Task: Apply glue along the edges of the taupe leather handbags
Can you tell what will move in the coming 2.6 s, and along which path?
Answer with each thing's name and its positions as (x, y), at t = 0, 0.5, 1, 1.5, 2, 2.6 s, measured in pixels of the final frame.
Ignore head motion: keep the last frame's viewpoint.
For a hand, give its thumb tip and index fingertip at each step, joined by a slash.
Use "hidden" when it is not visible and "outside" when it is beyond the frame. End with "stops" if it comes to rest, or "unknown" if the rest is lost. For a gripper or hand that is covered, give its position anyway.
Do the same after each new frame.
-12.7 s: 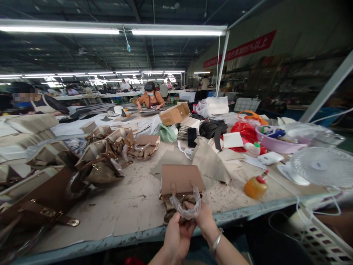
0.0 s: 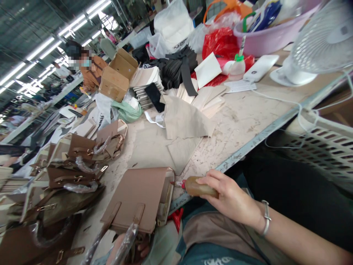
taupe leather handbag: hidden hidden hidden (138, 201) (136, 199) (133, 188)
amber glue bottle with red nozzle: (199, 187) (199, 194) (200, 211) (199, 220) (199, 219) (191, 180)
right hand: (205, 195)/(196, 186) (205, 198)/(196, 188) (205, 218)/(196, 204) (208, 228)/(193, 215) (207, 226)/(195, 211) (196, 183)/(188, 174)

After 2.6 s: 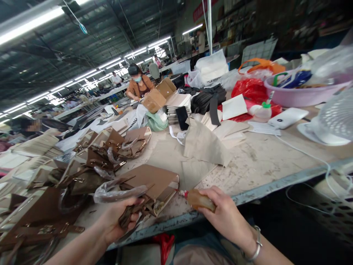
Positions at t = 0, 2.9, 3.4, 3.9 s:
taupe leather handbag: (148, 188) (154, 194) (158, 190) (158, 192)
amber glue bottle with red nozzle: (200, 200) (245, 174) stops
left hand: (140, 200)/(139, 201) (146, 244)/(147, 238) (165, 224)/(166, 209) (172, 214)/(182, 203)
right hand: (203, 205)/(198, 194) (164, 203)/(164, 204) (162, 211)/(163, 210) (168, 212)/(169, 223)

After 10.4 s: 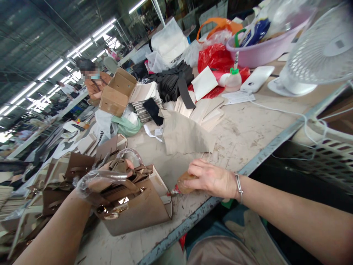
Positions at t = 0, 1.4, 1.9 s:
taupe leather handbag: hidden (130, 215) (131, 223)
amber glue bottle with red nozzle: (187, 184) (179, 181) (178, 186)
right hand: (191, 186)/(180, 186) (186, 181)/(174, 180) (183, 187)/(177, 187)

